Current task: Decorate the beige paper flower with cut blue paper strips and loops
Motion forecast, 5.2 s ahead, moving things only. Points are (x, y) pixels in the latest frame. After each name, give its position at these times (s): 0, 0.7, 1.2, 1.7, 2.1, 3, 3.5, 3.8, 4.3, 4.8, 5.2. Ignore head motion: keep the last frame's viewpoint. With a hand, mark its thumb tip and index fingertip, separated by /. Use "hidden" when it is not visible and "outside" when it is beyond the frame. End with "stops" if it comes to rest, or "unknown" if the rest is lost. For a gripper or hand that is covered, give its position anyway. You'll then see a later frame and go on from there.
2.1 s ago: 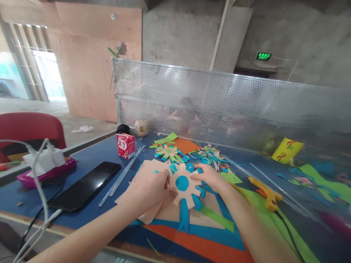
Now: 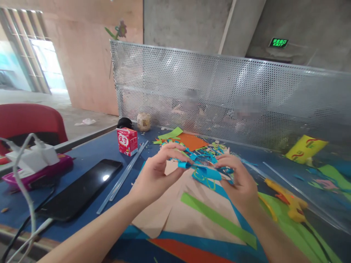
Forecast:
beige paper flower with blue strips: (201, 168) (203, 173) (194, 160) (185, 157) (183, 156) (182, 157) (182, 156) (182, 155) (182, 156) (183, 154) (187, 158)
yellow hot glue gun: (288, 199) (288, 199) (278, 181) (268, 166) (224, 160) (221, 161) (221, 161) (222, 161) (227, 161) (273, 170) (291, 197)
left hand: (185, 168)/(187, 163) (196, 176)/(190, 169) (190, 166)/(186, 166) (184, 161)/(184, 161) (179, 161)/(178, 165) (180, 162)/(179, 164) (180, 160)/(178, 164) (180, 161)/(175, 169) (181, 159)/(179, 163) (180, 157)/(179, 159) (183, 161)/(182, 161)

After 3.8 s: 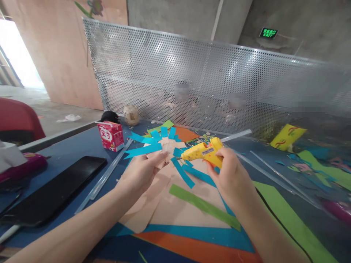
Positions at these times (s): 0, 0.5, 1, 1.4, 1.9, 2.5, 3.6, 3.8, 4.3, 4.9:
beige paper flower with blue strips: (168, 148) (168, 148) (169, 147) (174, 151) (190, 168) (192, 168) (195, 184) (198, 183) (198, 181) (191, 176)
yellow hot glue gun: (206, 151) (210, 151) (257, 158) (271, 182) stops
left hand: (166, 154)/(162, 163) (168, 152)/(166, 156) (167, 151)/(165, 152) (170, 154)/(169, 154) (181, 163)/(186, 172) (176, 175)/(179, 135) (187, 208)/(186, 196) (172, 203)/(178, 204) (170, 194)/(183, 187) (182, 153)/(178, 134)
right hand: (210, 161)/(215, 151) (209, 160)/(216, 150) (250, 160)/(274, 156) (236, 158)/(245, 153) (204, 165)/(200, 163) (203, 167)/(201, 165) (221, 186)/(213, 184) (222, 184)/(211, 182) (220, 184)/(214, 178) (206, 170)/(207, 174)

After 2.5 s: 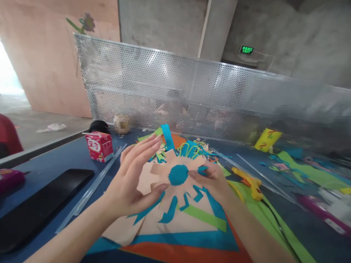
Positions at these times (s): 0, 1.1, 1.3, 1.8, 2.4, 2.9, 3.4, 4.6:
beige paper flower with blue strips: (178, 175) (181, 190) (183, 189) (182, 186) (178, 182) (175, 179) (174, 181) (173, 181)
left hand: (164, 183)/(163, 146) (174, 214)/(172, 202) (159, 210)/(163, 209) (157, 202)/(163, 192) (168, 162)/(165, 144) (163, 151)/(163, 146) (161, 154)/(161, 147) (160, 156)/(158, 150)
right hand: (190, 173)/(188, 172) (203, 190)/(196, 188) (204, 188)/(194, 186) (203, 188)/(197, 183) (192, 176)/(193, 180) (186, 175)/(190, 180) (184, 177)/(192, 184) (185, 177)/(190, 186)

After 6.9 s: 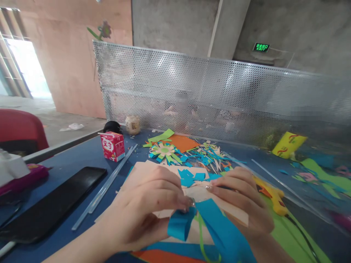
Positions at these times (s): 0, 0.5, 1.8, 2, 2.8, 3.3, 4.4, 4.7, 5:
beige paper flower with blue strips: (199, 197) (194, 181) (181, 190) (177, 190) (174, 191) (180, 189) (178, 195) (175, 197) (166, 190)
left hand: (176, 221)/(194, 204) (177, 179)/(171, 157) (171, 164)/(168, 158) (169, 167)/(164, 160) (168, 167)/(163, 160) (173, 186)/(164, 173) (170, 191)/(163, 181) (168, 192)/(158, 189) (162, 185)/(151, 183)
right hand: (220, 198)/(213, 192) (214, 185)/(208, 186) (191, 185)/(193, 190) (189, 188)/(191, 191) (189, 195)/(187, 193) (195, 185)/(196, 184) (195, 183)/(190, 185) (190, 191)/(189, 187) (200, 180)/(198, 175)

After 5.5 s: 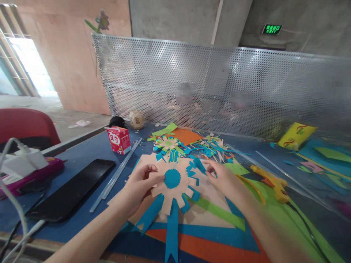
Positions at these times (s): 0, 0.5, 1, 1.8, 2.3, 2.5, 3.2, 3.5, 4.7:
beige paper flower with blue strips: (172, 179) (175, 179) (178, 183) (184, 181) (182, 180) (185, 185) (182, 192) (178, 195) (185, 186)
loose blue paper strip: (200, 167) (203, 180) (216, 162) (216, 170) (211, 173) (206, 184) (201, 190) (199, 193) (205, 184)
left hand: (166, 174)/(157, 172) (168, 174)/(161, 171) (171, 177)/(164, 173) (175, 179)/(162, 176) (174, 180)/(161, 176) (176, 183)/(164, 178) (165, 170)/(157, 169) (165, 170)/(155, 168) (176, 167)/(167, 162)
right hand: (207, 172)/(201, 163) (205, 183)/(201, 179) (219, 156)/(218, 156) (220, 157)/(219, 156) (211, 168)/(209, 165) (202, 173)/(200, 173) (195, 175)/(197, 178) (192, 179)/(192, 180) (200, 169)/(203, 173)

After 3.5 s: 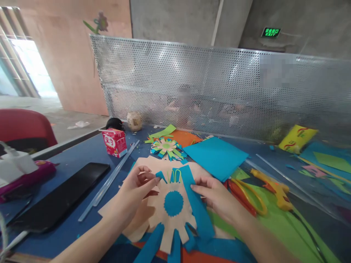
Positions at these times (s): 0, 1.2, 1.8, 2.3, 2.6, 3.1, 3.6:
beige paper flower with blue strips: (174, 203) (181, 193) (180, 185) (178, 186) stops
loose blue paper strip: (196, 201) (203, 191) (208, 190) (208, 192) (213, 193) stops
left hand: (161, 176)/(150, 174) (172, 173)/(163, 167) (171, 165)/(164, 159) (172, 166)/(164, 160) (169, 167)/(164, 161) (170, 170)/(166, 163) (171, 168)/(166, 164)
right hand: (190, 185)/(189, 186) (198, 175)/(201, 178) (203, 171)/(204, 174) (204, 172)/(205, 176) (221, 166)/(221, 170) (235, 167)/(240, 172) (236, 164)/(237, 167)

